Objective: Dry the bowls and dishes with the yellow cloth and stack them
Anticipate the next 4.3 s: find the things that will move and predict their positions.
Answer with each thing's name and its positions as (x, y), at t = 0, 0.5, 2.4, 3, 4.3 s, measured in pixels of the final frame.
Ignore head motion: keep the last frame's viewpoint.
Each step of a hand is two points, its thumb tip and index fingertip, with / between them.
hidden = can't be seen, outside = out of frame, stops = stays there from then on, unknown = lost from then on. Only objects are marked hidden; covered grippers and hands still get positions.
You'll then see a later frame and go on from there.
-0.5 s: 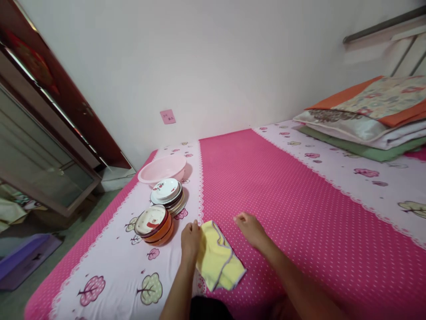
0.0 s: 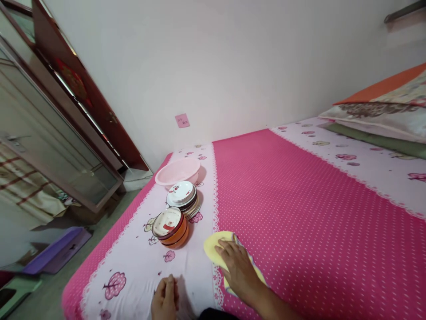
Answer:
yellow cloth: (218, 249) (220, 246) (220, 246) (257, 217) (258, 218)
red bowl with white inside: (169, 227) (169, 227) hidden (232, 228) (233, 226)
small square white dishes with red print: (167, 222) (167, 222) hidden (229, 227) (205, 212)
left hand: (176, 273)/(175, 290) (154, 227)/(150, 234) unknown
right hand: (224, 267)/(214, 249) (223, 259)/(217, 248) (222, 260)/(217, 247) (263, 216)/(260, 212) (256, 222)/(256, 217)

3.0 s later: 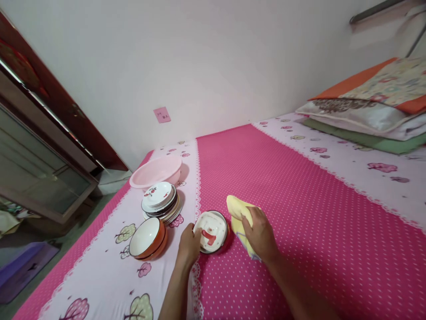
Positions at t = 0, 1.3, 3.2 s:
yellow cloth: (240, 218) (241, 217) (250, 226)
small square white dishes with red print: (210, 231) (185, 216) (188, 220)
left hand: (201, 228)/(199, 232) (181, 222)/(178, 226) (200, 226)/(208, 222)
right hand: (245, 216)/(242, 212) (238, 222)/(239, 216) (255, 209)/(243, 223)

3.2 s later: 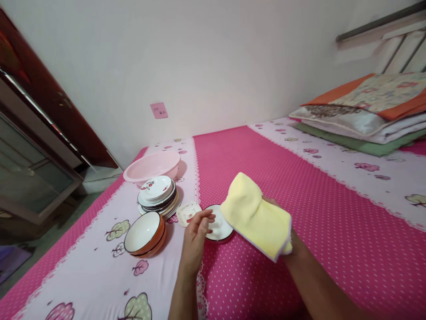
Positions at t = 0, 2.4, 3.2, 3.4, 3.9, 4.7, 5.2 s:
yellow cloth: (256, 216) (267, 211) (232, 240) (245, 239) (237, 241) (240, 220) (225, 236)
red bowl with white inside: (218, 223) (225, 226) (223, 203) (225, 207) (232, 205) (217, 203) (213, 203)
left hand: (206, 216)/(212, 213) (216, 229)/(213, 215) (213, 203)/(219, 205) (219, 205)/(217, 206) (224, 205)/(222, 204) (213, 205)/(209, 204) (202, 210)/(206, 205)
right hand: (262, 198)/(249, 214) (282, 184)/(267, 186) (221, 226)/(218, 210) (223, 222)/(220, 214) (223, 216)/(223, 214) (217, 234)/(210, 229) (222, 236)/(214, 227)

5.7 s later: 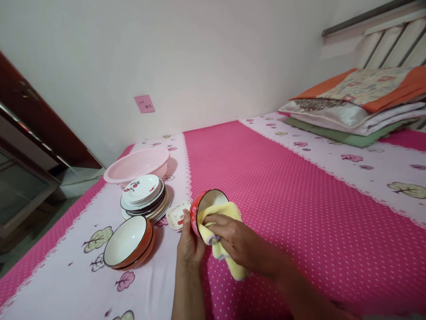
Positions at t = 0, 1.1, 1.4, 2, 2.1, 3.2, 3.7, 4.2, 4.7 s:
yellow cloth: (222, 229) hidden hidden (235, 252) (233, 247) (245, 235) (246, 257) (264, 230) (259, 226)
red bowl with white inside: (208, 208) (216, 217) (217, 213) (209, 209) (208, 207) (219, 218) (221, 216) (213, 215) (212, 215)
left hand: (188, 206)/(202, 203) (210, 219)/(206, 196) (213, 226)/(212, 197) (205, 209)/(203, 198) (210, 212)/(199, 195) (206, 207)/(216, 204) (219, 216)/(220, 202) (191, 209)/(195, 201) (198, 207)/(200, 199)

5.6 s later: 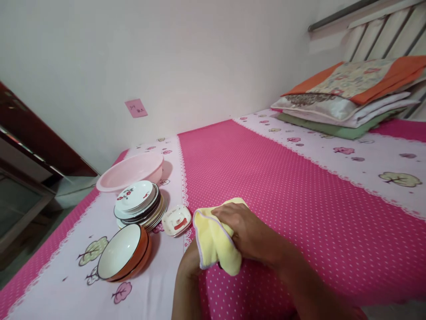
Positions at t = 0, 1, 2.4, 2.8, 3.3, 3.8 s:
yellow cloth: (216, 238) (234, 227) (227, 230) (220, 230) (226, 234) (219, 236)
red bowl with white inside: hidden (216, 232) (203, 226) (197, 217) (202, 222) (202, 208)
left hand: (217, 229)/(212, 206) (208, 220)/(218, 211) (214, 220)/(208, 205) (201, 216)/(194, 203) (212, 215)/(205, 201) (202, 208)/(192, 198)
right hand: (222, 232)/(210, 227) (222, 211)/(221, 211) (218, 215)/(216, 212) (207, 217)/(206, 210) (212, 217)/(210, 209) (204, 215)/(198, 211)

